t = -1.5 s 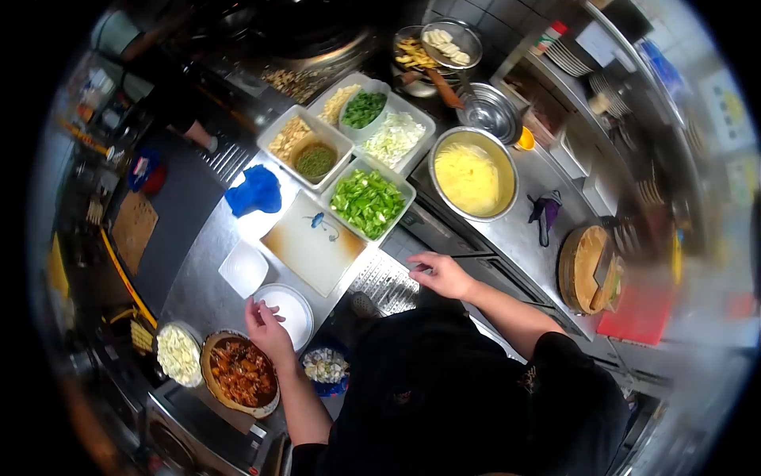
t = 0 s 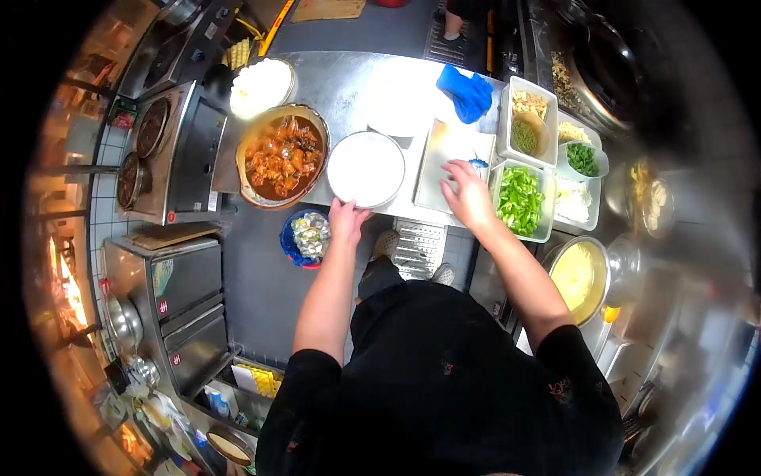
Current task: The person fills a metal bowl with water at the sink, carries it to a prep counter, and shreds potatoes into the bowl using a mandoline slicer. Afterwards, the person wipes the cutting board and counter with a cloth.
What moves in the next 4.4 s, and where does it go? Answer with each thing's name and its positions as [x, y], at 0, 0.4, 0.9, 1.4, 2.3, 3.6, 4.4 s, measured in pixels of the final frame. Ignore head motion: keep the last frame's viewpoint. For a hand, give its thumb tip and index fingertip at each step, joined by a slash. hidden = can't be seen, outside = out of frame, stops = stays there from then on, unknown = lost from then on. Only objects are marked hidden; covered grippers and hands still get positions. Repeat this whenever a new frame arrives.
white square dish: [396, 109] [391, 102] [416, 80] [601, 271] [656, 438] hidden hidden
round white plate: [366, 169] [370, 171] [379, 143] [392, 126] stops
left hand: [354, 199]/[350, 190] [355, 201]/[353, 192] [362, 170]/[361, 164] [371, 143]/[377, 147] [456, 244]/[450, 241] [485, 277]/[485, 282] [286, 217]/[278, 221]
right hand: [446, 184]/[446, 168] [406, 127]/[403, 126] [416, 96]/[413, 93] [578, 317]/[588, 306] [646, 443]/[647, 442] [655, 398]/[652, 399] [645, 355]/[658, 351]

